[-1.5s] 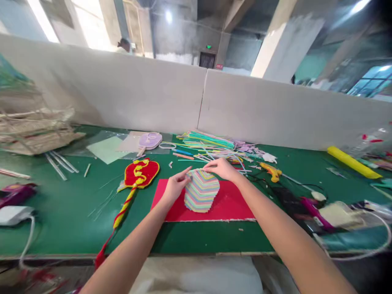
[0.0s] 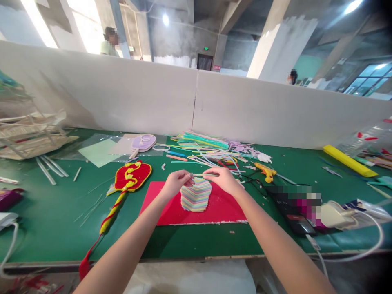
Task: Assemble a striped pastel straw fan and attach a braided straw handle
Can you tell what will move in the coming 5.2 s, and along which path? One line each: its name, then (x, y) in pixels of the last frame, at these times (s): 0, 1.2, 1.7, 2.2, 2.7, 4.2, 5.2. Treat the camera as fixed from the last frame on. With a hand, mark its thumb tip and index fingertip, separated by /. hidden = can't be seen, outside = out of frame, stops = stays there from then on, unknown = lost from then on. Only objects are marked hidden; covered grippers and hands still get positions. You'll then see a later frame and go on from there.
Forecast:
bunch of pastel pipe cleaners: (211, 176) (208, 174) (212, 175) (211, 175) (212, 166) (221, 176) (223, 173)
left hand: (194, 173)/(192, 180) (186, 170)/(188, 176) (181, 172)/(183, 176) (185, 171)/(187, 176) (183, 163)/(193, 170) (198, 182)/(197, 191) (196, 185)/(198, 190)
right hand: (205, 177)/(203, 176) (205, 174)/(204, 174) (206, 179)/(199, 175) (203, 178)/(197, 177) (207, 169)/(206, 169) (212, 175)/(211, 178) (216, 180)/(209, 176)

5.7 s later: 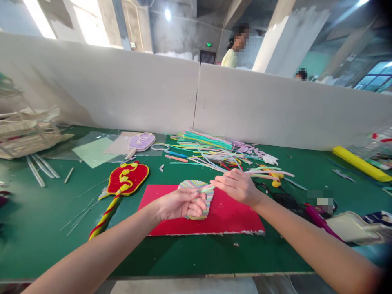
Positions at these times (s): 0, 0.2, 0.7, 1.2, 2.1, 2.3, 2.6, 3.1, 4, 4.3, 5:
bunch of pastel pipe cleaners: (232, 180) (230, 177) (222, 181) (220, 185) (215, 181) (218, 177) (219, 180) (221, 187) (231, 185) (224, 186) (227, 181)
left hand: (200, 193)/(203, 200) (203, 196)/(201, 202) (199, 189)/(200, 191) (197, 173)/(196, 176) (192, 175)/(192, 176) (187, 172)/(193, 183) (194, 185)/(196, 196) (199, 193)/(199, 199) (205, 195)/(206, 205) (204, 196)/(204, 201) (189, 178)/(205, 201)
right hand: (221, 186)/(211, 184) (218, 185)/(214, 187) (210, 184)/(213, 187) (204, 176)/(203, 181) (199, 179)/(197, 180) (203, 179)/(200, 179) (210, 184)/(201, 183) (209, 189)/(211, 196) (222, 191)/(212, 191) (215, 189)/(216, 195) (217, 186)/(210, 186)

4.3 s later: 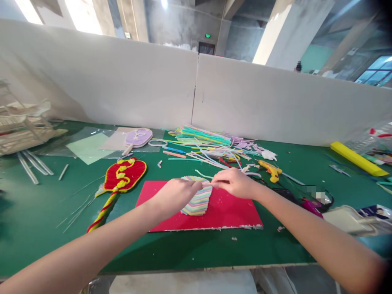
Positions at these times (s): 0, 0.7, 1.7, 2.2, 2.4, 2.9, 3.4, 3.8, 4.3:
bunch of pastel pipe cleaners: (222, 182) (225, 177) (223, 183) (221, 182) (217, 173) (217, 177) (216, 179) (213, 177) (216, 181)
left hand: (202, 192)/(202, 197) (187, 174)/(202, 197) (191, 192)/(194, 191) (194, 186)/(198, 186) (198, 175)/(196, 169) (195, 171)/(196, 175) (193, 173)/(194, 175) (191, 173)/(192, 174) (191, 175)/(190, 175)
right hand: (213, 185)/(214, 191) (215, 182)/(208, 182) (211, 188)/(212, 195) (209, 183)/(212, 188) (205, 173)/(205, 177) (202, 176)/(203, 179) (204, 177)/(201, 176) (201, 177)/(200, 175) (202, 180)/(200, 178)

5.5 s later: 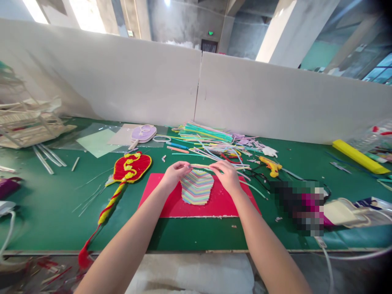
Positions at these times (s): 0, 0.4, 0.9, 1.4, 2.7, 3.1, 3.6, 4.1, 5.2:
bunch of pastel pipe cleaners: (214, 168) (215, 169) (221, 171) (217, 173) (211, 169) (210, 169) (228, 164) (276, 147) (222, 157)
left hand: (190, 166)/(188, 165) (190, 166)/(189, 162) (192, 167)/(190, 164) (193, 169)/(190, 167) (188, 163)/(187, 164) (189, 164)/(186, 163) (190, 168)/(188, 165) (178, 151)/(176, 150) (204, 152)/(205, 152)
right hand: (212, 168)/(209, 168) (212, 168)/(209, 168) (234, 154)/(230, 151) (208, 165)/(209, 166) (202, 169)/(201, 169) (203, 167)/(201, 168) (233, 153)/(231, 151) (264, 137)/(263, 136) (221, 158)/(219, 159)

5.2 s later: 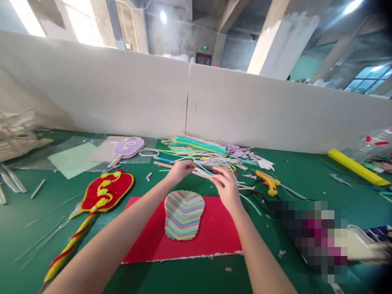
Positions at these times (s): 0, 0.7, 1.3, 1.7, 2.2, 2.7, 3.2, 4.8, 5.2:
bunch of pastel pipe cleaners: (214, 177) (203, 201) (204, 204) (205, 208) (206, 205) (206, 204) (207, 204) (215, 201) (209, 200)
left hand: (194, 170)/(195, 170) (173, 202)/(176, 194) (175, 206)/(176, 201) (176, 206)/(177, 205) (175, 206)/(179, 204) (176, 203)/(175, 202) (176, 205)/(175, 204) unknown
right hand: (213, 179)/(210, 180) (187, 202)/(186, 205) (189, 204)/(188, 206) (183, 208)/(178, 207) (185, 205)/(184, 206) (186, 204)/(184, 203) (187, 204)/(185, 204) (192, 202)/(187, 203) (192, 205)/(195, 211)

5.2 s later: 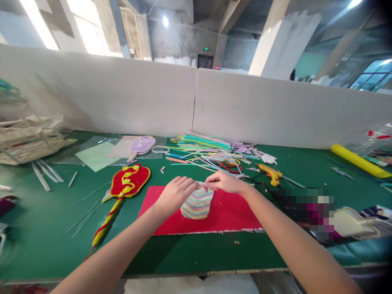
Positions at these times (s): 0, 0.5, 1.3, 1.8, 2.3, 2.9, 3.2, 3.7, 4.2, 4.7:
bunch of pastel pipe cleaners: (218, 183) (220, 180) (217, 176) (233, 178) (222, 187) (237, 178) (218, 184) (218, 187) (218, 180) (222, 193)
left hand: (196, 191)/(198, 188) (194, 184)/(191, 191) (196, 179)/(195, 187) (192, 183)/(195, 187) (197, 192)/(196, 194) (197, 183)/(192, 192) (196, 189)/(196, 185) (195, 191)/(192, 200) (191, 179)/(190, 191) (192, 186)/(194, 191)
right hand: (204, 186)/(207, 193) (205, 183)/(200, 186) (203, 179)/(207, 186) (207, 184)/(203, 185) (206, 190)/(212, 196) (207, 186)/(202, 186) (204, 187)/(208, 195) (203, 189)/(207, 196) (208, 175)/(205, 187) (207, 190)/(210, 194)

